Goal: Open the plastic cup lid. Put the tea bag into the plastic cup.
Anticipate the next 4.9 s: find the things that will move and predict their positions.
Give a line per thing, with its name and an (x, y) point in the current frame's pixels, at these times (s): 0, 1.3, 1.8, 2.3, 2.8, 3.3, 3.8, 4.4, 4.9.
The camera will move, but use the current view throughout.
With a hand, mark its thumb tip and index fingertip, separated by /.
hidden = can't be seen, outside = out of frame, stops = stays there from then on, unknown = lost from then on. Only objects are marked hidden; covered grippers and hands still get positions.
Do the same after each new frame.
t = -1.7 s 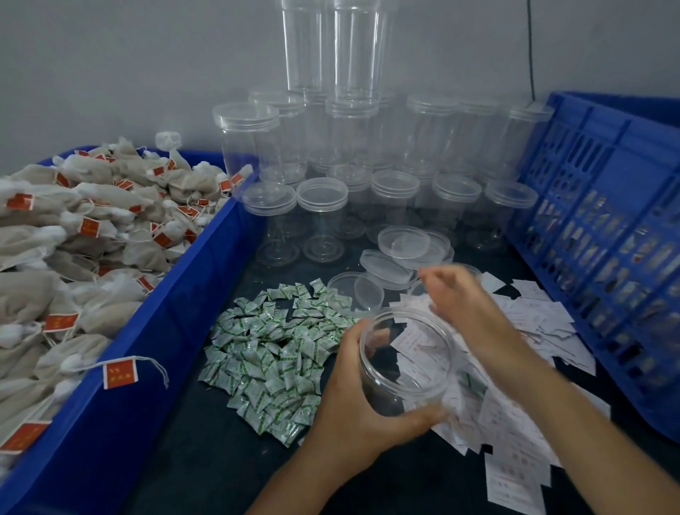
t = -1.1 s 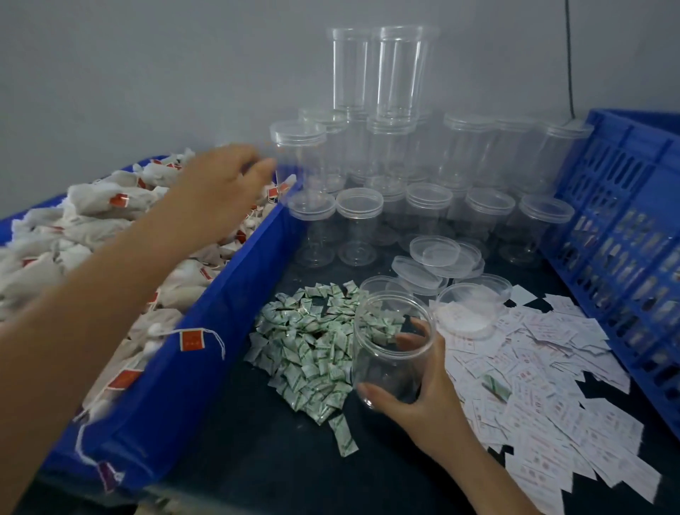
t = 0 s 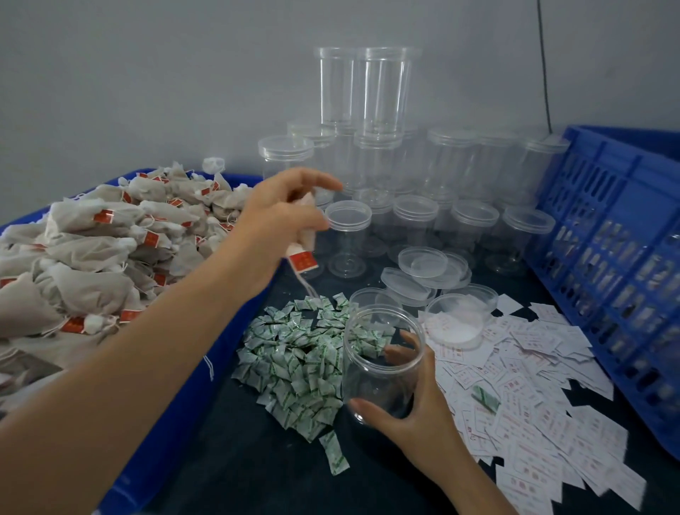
cloth tea bag with red tag: (302, 225) (389, 386) (390, 388) (390, 386) (391, 393) (394, 392) (393, 391) hidden hidden
cloth tea bag with red tag: hidden hidden (192, 288) (223, 237) (380, 355) (380, 356) (379, 353) stops
cloth tea bag with red tag: hidden hidden hidden hidden hidden (187, 288) (225, 224) (382, 384) (382, 384)
left hand: (334, 218)/(347, 194) (333, 255)/(352, 236) (190, 288)/(186, 294) (225, 216)/(224, 223) (360, 258)/(356, 263) (189, 294)/(185, 301) (208, 203)/(220, 207) (236, 249)/(240, 248) (196, 249)/(186, 256)

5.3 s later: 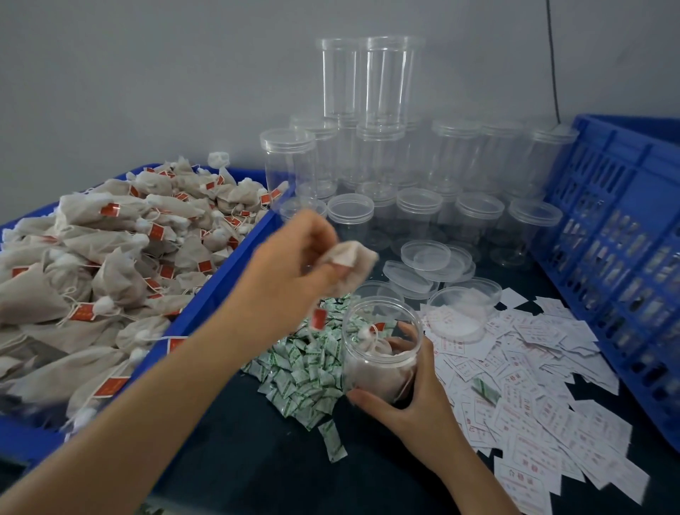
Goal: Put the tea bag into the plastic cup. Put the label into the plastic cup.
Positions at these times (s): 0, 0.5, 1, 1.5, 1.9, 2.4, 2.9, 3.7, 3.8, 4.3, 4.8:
clear plastic cup: (380, 354) (382, 353) (382, 352) (393, 352) (384, 347) (379, 348) (378, 344) outside outside outside outside
cloth tea bag with red tag: (346, 268) (382, 344) (381, 342) (387, 345) (384, 343) (381, 344) (379, 341) outside outside outside hidden
small green sachet: hidden (307, 328) (343, 280) hidden hidden hidden hidden hidden hidden hidden hidden
white paper label: hidden hidden hidden hidden (456, 344) (438, 289) (383, 372) outside outside outside hidden
left hand: (358, 267)/(342, 254) (316, 335)/(307, 329) (342, 289)/(349, 288) (431, 374)/(378, 285) (420, 377)/(365, 306) (418, 373)/(365, 305) (427, 386)/(359, 301) outside outside outside outside
right hand: (348, 400)/(395, 321) (348, 399)/(393, 320) (347, 399)/(393, 318) (439, 333)/(438, 321) (438, 354)/(447, 335) (436, 292)/(431, 283) (366, 307)/(368, 277) outside outside outside outside

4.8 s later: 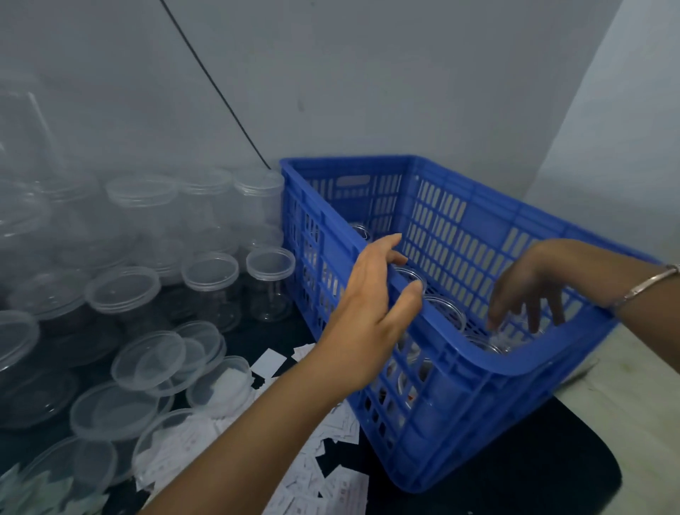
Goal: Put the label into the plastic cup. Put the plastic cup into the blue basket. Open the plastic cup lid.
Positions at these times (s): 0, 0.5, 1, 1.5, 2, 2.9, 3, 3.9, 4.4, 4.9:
left hand: (418, 278)/(403, 231) (347, 273)/(331, 232) (52, 259)/(20, 229) outside (52, 512)/outside outside outside outside outside outside
right hand: (495, 334)/(496, 315) (312, 196)/(315, 187) (45, 192)/(102, 168) outside outside outside outside outside outside outside

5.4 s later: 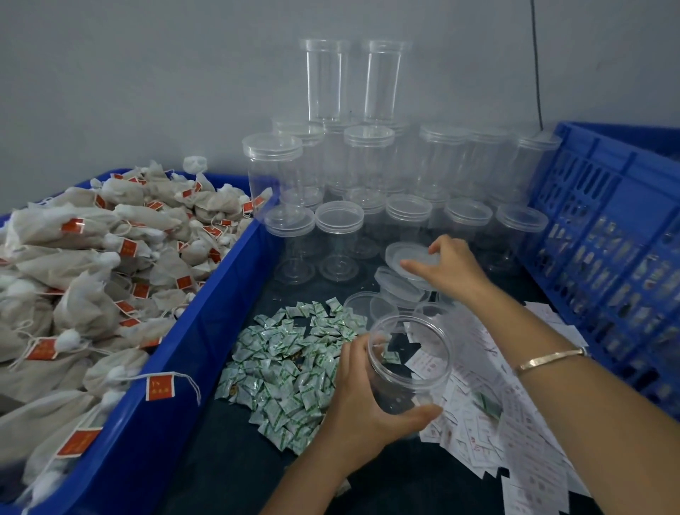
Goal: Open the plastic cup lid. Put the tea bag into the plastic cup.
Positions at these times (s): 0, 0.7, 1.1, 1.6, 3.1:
clear plastic cup: (406, 368) (389, 375) (383, 375) stops
cloth tea bag with red tag: hidden hidden (179, 296) (166, 230) (382, 405)
left hand: (446, 416)/(395, 337) (303, 284)/(311, 211) (183, 305)/(189, 304) (166, 223)/(171, 206) (190, 258)/(172, 271)
right hand: (400, 262)/(426, 257) (357, 433)/(396, 331) (351, 427)/(399, 336) (353, 432)/(395, 338) (353, 424)/(393, 338)

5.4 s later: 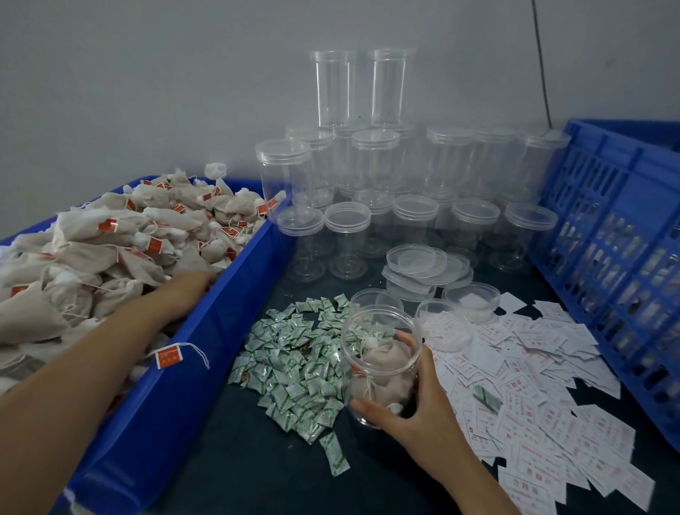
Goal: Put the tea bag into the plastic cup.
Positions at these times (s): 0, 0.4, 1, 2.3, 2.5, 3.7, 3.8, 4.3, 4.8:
cloth tea bag with red tag: (193, 265) (197, 265) (397, 308) (390, 361) (389, 360) hidden hidden hidden hidden
cloth tea bag with red tag: hidden hidden hidden (183, 296) (191, 254) (379, 363) stops
small green sachet: hidden hidden hidden hidden hidden (313, 321) (337, 294) (376, 344) (377, 349)
right hand: (351, 413)/(388, 334) (350, 413)/(388, 333) (350, 408)/(389, 333) (351, 410)/(390, 330) (351, 409)/(391, 330) (351, 408)/(388, 332) (351, 406)/(387, 332) (361, 419)/(382, 333) (463, 362)/(464, 357)

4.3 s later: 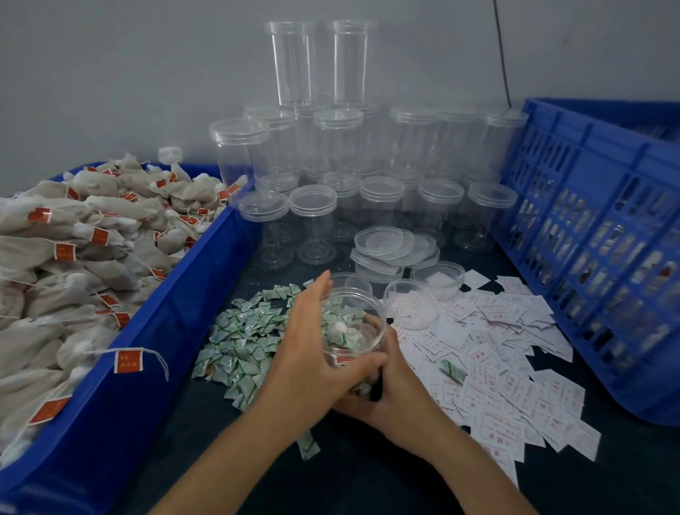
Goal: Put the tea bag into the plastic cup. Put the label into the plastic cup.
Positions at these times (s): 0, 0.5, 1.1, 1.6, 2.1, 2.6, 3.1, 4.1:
clear plastic cup: (351, 342) (347, 344) (349, 347) (347, 343) (507, 173) outside outside hidden
white paper label: hidden (435, 341) (349, 316) (349, 344) (524, 199) outside hidden hidden
left hand: (390, 360)/(337, 271) (382, 362)/(335, 282) (379, 360)/(333, 279) (387, 365)/(312, 268) (596, 216)/(481, 87) outside outside/(676, 168) (547, 160)/(554, 148)
right hand: (330, 403)/(349, 316) (430, 339)/(432, 334) (349, 291)/(353, 270) (333, 305)/(327, 285) (465, 147)/(443, 143) outside outside (528, 108)/(521, 105)

